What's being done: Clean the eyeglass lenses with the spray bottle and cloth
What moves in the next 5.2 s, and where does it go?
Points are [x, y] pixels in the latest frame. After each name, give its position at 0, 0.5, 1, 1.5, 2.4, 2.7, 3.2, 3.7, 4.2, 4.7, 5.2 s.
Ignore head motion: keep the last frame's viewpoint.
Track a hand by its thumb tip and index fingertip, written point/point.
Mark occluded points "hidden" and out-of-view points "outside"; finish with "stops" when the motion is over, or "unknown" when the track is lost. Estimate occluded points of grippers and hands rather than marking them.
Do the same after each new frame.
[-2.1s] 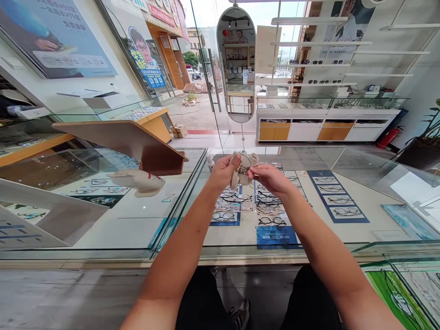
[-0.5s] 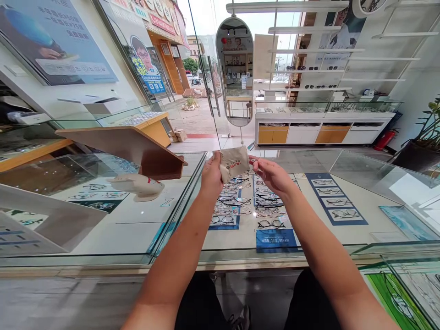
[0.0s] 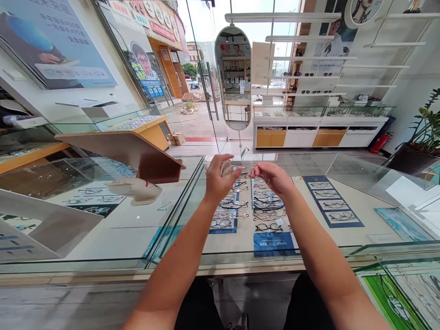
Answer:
thin metal-frame eyeglasses: [242, 166] [246, 169] [265, 122] [262, 120] [262, 120] [264, 115] [261, 113] [254, 112] stops
beige cleaning cloth: [226, 169] [231, 173] [212, 133] [209, 136] [212, 137] [212, 136] [217, 132] stops
left hand: [241, 166]/[233, 159] [253, 176]/[242, 157] [251, 126]/[217, 105] [251, 130]/[218, 114] [253, 131]/[224, 113] [251, 128]/[223, 112] [251, 124]/[226, 110] [248, 122]/[223, 106] stops
right hand: [256, 164]/[258, 176] [254, 169]/[255, 182] [294, 150]/[308, 112] [283, 143]/[294, 116] [285, 136]/[292, 112] [288, 130]/[297, 107] [280, 124]/[292, 106] [278, 125]/[285, 111] [275, 128]/[282, 115] stops

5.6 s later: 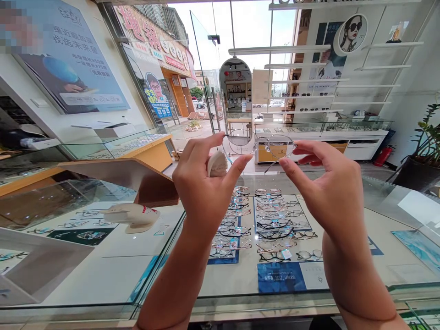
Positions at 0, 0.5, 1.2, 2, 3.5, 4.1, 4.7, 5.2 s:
left hand: [250, 153]/[231, 136] [252, 156]/[233, 142] [252, 157]/[234, 143] [252, 155]/[233, 142] [254, 156]/[234, 141] [255, 156]/[234, 144] [255, 158]/[235, 145] [250, 155]/[225, 131]
right hand: [282, 159]/[290, 146] [286, 159]/[296, 143] [288, 161]/[299, 141] [285, 160]/[296, 145] [285, 160]/[293, 144] [284, 159]/[296, 141] [286, 160]/[297, 142] [307, 148]/[305, 134]

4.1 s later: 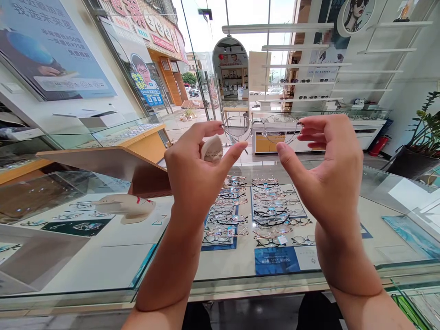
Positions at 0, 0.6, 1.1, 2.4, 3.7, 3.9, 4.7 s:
thin metal-frame eyeglasses: [261, 128] [261, 128] [257, 121] [261, 123] [253, 128] [250, 130] [246, 134]
left hand: [248, 142]/[226, 130] [249, 144]/[227, 130] [244, 141]/[215, 113] [252, 140]/[217, 113] [251, 144]/[214, 120] [251, 144]/[210, 118] [236, 137]/[199, 127]
right hand: [280, 145]/[292, 126] [281, 145]/[294, 126] [305, 132]/[302, 116] [312, 119]/[305, 120] [300, 121]/[294, 121] [294, 124]/[289, 123] [295, 126]/[286, 127]

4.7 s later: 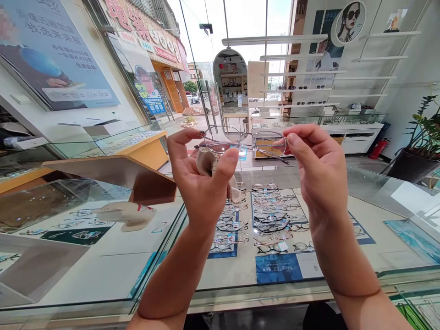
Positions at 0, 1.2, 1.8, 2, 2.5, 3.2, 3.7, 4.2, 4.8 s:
thin metal-frame eyeglasses: [245, 143] [277, 145] [262, 192] [243, 192] [226, 204] [226, 203] [226, 201] [238, 182] [238, 181]
beige cleaning cloth: [212, 165] [230, 195] [206, 188] [212, 191] [212, 201] hidden hidden [226, 227] [228, 228]
left hand: [236, 146]/[201, 137] [245, 144]/[251, 162] [216, 183]/[213, 190] [221, 189]/[217, 193] [218, 207]/[215, 207] [219, 211]/[216, 210] [217, 206]/[214, 207] [242, 191]/[246, 201] [242, 189]/[239, 200]
right hand: [291, 135]/[283, 135] [266, 167]/[264, 164] [262, 194]/[258, 196] [244, 201]/[247, 200] [234, 217]/[233, 219] [237, 220]/[234, 223] [238, 216]/[233, 219] [247, 186]/[242, 179] [242, 190]/[238, 181]

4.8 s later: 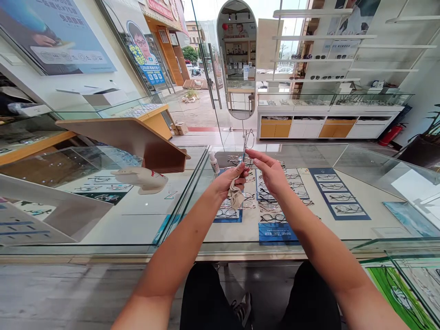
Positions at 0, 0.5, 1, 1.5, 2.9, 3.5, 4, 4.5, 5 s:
thin metal-frame eyeglasses: [247, 152] [246, 153] [232, 178] [233, 176] [270, 157] [266, 156] [266, 157] [265, 161] [260, 160]
beige cleaning cloth: [236, 194] [232, 194] hidden hidden [255, 166] [249, 167] stops
left hand: [250, 160]/[246, 171] [250, 164]/[247, 174] [225, 185]/[221, 180] [230, 184]/[224, 181] [271, 161]/[267, 160] [261, 161]/[261, 164] [265, 164]/[263, 168] [263, 158]/[259, 162] [261, 159]/[259, 163]
right hand: [251, 159]/[247, 152] [251, 159]/[245, 154] [240, 187]/[241, 194] [243, 183]/[241, 187] [273, 158]/[273, 163] [281, 151]/[279, 156] [269, 161]/[280, 143] [280, 167]/[273, 147] [261, 170]/[260, 157]

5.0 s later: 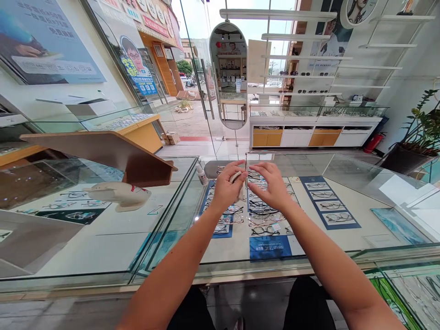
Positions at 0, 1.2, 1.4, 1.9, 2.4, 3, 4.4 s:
thin metal-frame eyeglasses: [247, 172] [268, 158] [268, 158] [271, 156] [272, 157] [266, 160] [264, 162]
beige cleaning cloth: [236, 180] [218, 182] [216, 183] [215, 183] [226, 187] [226, 195] [211, 179]
small white spray bottle: [201, 173] [199, 170] [198, 169] [209, 159] [214, 166] [226, 173] [211, 163]
right hand: [249, 182]/[248, 169] [258, 172]/[254, 164] [258, 172]/[254, 164] [260, 171]/[256, 164] [263, 167]/[257, 166] [261, 168]/[255, 175] [264, 165]/[258, 168]

